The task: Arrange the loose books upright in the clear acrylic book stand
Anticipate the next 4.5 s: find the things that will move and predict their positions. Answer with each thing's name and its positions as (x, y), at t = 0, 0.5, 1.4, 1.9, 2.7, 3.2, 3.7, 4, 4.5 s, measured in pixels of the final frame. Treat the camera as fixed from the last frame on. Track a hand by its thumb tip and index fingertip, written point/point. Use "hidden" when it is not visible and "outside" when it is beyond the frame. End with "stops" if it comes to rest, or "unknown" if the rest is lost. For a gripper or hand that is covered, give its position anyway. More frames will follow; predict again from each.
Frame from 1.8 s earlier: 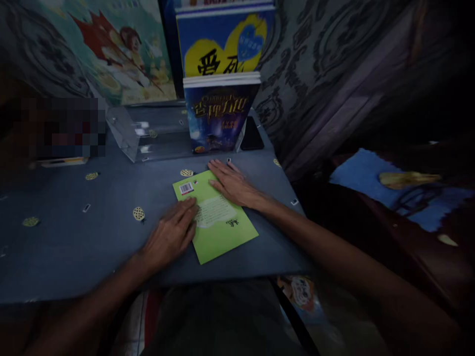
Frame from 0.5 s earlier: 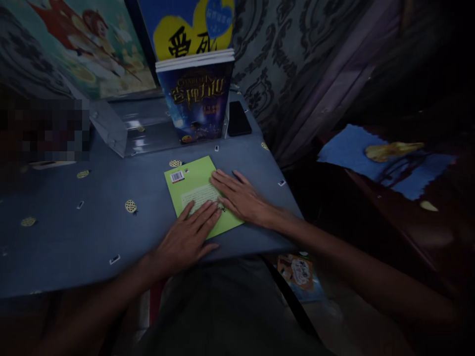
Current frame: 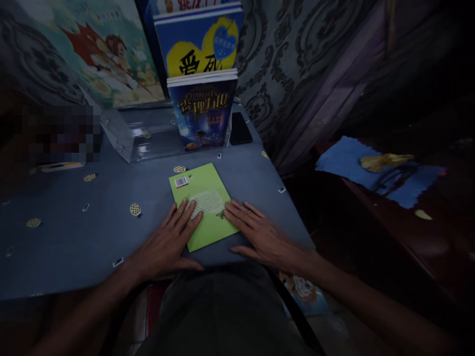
green paperback with boy playing guitar on cover: (206, 205) (203, 206) (203, 207) (207, 206) (205, 203) (201, 204) (198, 205) (203, 218) (205, 221)
left hand: (202, 268)/(204, 213) (177, 206)/(179, 186) (199, 173)/(214, 167) (207, 181)/(222, 176) (221, 243)/(243, 240) (174, 252)/(198, 243) (170, 256)/(176, 227) (172, 272)/(179, 248) (178, 260)/(185, 236)
right hand: (231, 247)/(221, 210) (225, 231)/(214, 217) (210, 216)/(203, 201) (237, 182)/(230, 168) (229, 192)/(218, 190) (220, 214)/(210, 208) (217, 260)/(208, 224) (234, 257)/(215, 244) (231, 257)/(218, 243)

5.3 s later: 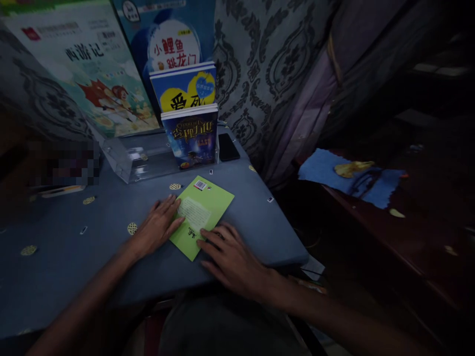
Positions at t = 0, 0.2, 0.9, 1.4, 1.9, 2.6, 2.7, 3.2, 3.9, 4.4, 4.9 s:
green paperback with boy playing guitar on cover: (199, 216) (197, 216) (202, 202) (205, 195) (199, 208) (202, 209) (201, 209) (201, 207) (201, 211) (202, 212) (205, 206)
left hand: (180, 218)/(182, 200) (182, 218)/(182, 203) (194, 188)/(193, 187) (177, 196)/(188, 191) (179, 212)/(188, 207) (179, 214)/(189, 207) (179, 214)/(190, 205) (180, 213)/(190, 205) (197, 235)/(203, 222) (214, 246)/(215, 233) (204, 237)/(218, 228)
right hand: (203, 261)/(195, 246) (208, 244)/(201, 226) (221, 216)/(224, 190) (239, 218)/(222, 212) (194, 216)/(181, 203) (214, 188)/(204, 180) (214, 188)/(204, 180) (230, 241)/(213, 229) (236, 255)/(219, 251) (238, 231)/(221, 222) (218, 194)/(206, 190)

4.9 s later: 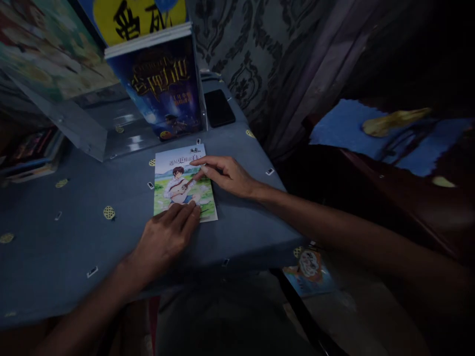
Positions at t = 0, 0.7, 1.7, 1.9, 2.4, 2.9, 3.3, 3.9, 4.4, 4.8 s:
green paperback with boy playing guitar on cover: (184, 184) (181, 186) (178, 190) (178, 188) (178, 187) (174, 181) (174, 177) (174, 177) (174, 179) (172, 180)
left hand: (184, 221)/(201, 210) (186, 223)/(198, 208) (207, 210)/(208, 196) (202, 206)/(207, 196) (199, 205)/(206, 195) (149, 192)/(155, 178) (141, 192)/(152, 181) (140, 194)/(151, 182) (151, 196)/(152, 179) (180, 193)/(171, 172)
right hand: (199, 168)/(187, 165) (197, 159)/(186, 156) (221, 171)/(209, 167) (221, 172)/(209, 168) (219, 177)/(208, 172) (212, 185)/(203, 178) (169, 218)/(160, 207) unknown

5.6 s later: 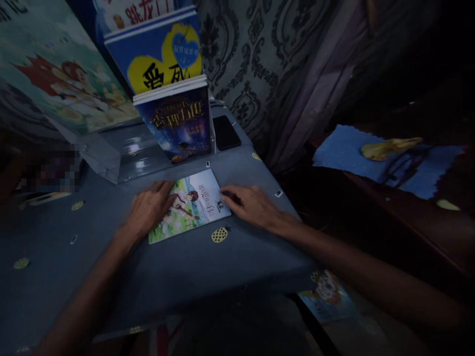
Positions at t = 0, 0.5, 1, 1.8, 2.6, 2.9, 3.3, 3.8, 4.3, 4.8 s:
green paperback with boy playing guitar on cover: (189, 204) (194, 224) (197, 220) (195, 223) (160, 203) (156, 200) (156, 198) (92, 150) (46, 96) (76, 106)
left hand: (175, 194)/(175, 186) (188, 204)/(189, 194) (186, 191)/(188, 176) (176, 197)/(166, 177) (74, 177)/(129, 181) (100, 189)/(140, 188) (133, 229)/(142, 206) (57, 179)/(49, 155) outside/(7, 116) (57, 128)/(56, 119)
right hand: (221, 195)/(216, 191) (214, 179)/(204, 175) (191, 225)/(191, 195) (207, 253)/(209, 212) (180, 189)/(187, 170) (172, 192)/(177, 170) (178, 195)/(178, 180) (121, 158)/(122, 155) (86, 108)/(72, 93) (109, 117)/(97, 100)

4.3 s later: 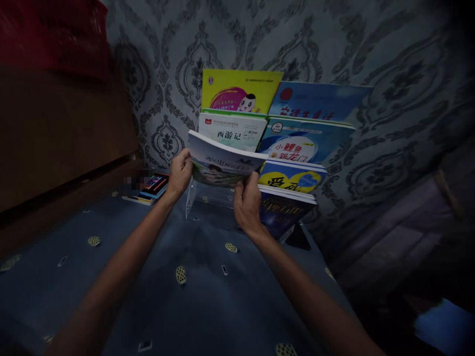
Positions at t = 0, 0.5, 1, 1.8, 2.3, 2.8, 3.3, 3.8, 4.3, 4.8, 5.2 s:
green paperback with boy playing guitar on cover: (223, 166) (218, 169) (218, 176) (219, 173) (218, 173) (217, 175) (218, 176) (218, 178) (217, 180) stops
black book with colorful pictures: (146, 184) (146, 184) (146, 184) (146, 184) (146, 184) (146, 184) (146, 184) (145, 183) (143, 186) (143, 197) (139, 212)
left hand: (192, 159)/(195, 163) (198, 172)/(200, 167) (200, 172)/(199, 164) (206, 174)/(200, 159) (206, 176)/(201, 164) (200, 173)/(196, 162) (196, 162)/(197, 172) (173, 180)/(172, 179) (157, 196)/(154, 191) (150, 212)/(151, 203) (147, 228)/(149, 219)
right hand: (239, 181)/(236, 171) (233, 184)/(232, 172) (234, 187)/(240, 168) (230, 195)/(229, 176) (231, 195)/(229, 178) (228, 195)/(224, 179) (232, 193)/(230, 177) (228, 194)/(227, 178) (228, 202)/(226, 187) (206, 251)/(192, 242) (208, 251)/(195, 243)

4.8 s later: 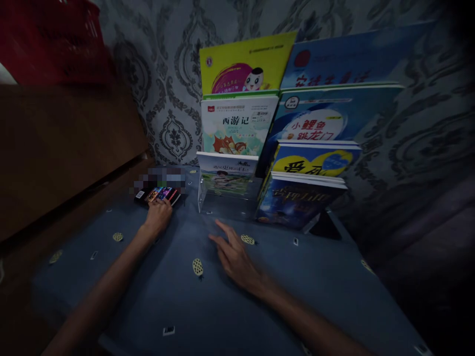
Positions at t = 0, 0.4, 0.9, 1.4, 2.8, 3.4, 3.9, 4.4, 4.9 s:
black book with colorful pictures: (158, 195) (156, 209) (168, 230) (195, 246) (291, 293) (288, 294) (289, 295) (286, 291) (288, 282)
left hand: (164, 209)/(165, 200) (163, 224)/(164, 215) (177, 247)/(177, 246) (183, 237)/(178, 225) (253, 271)/(251, 260) (255, 271)/(260, 258) (261, 298)/(261, 276) (271, 324)/(275, 300) (272, 303)/(270, 302)
right hand: (221, 245)/(207, 237) (223, 245)/(209, 237) (221, 246)/(208, 241) (217, 253)/(207, 247) (317, 298)/(312, 269) (315, 297)/(311, 269) (316, 298)/(310, 268) (321, 304)/(306, 278) unknown

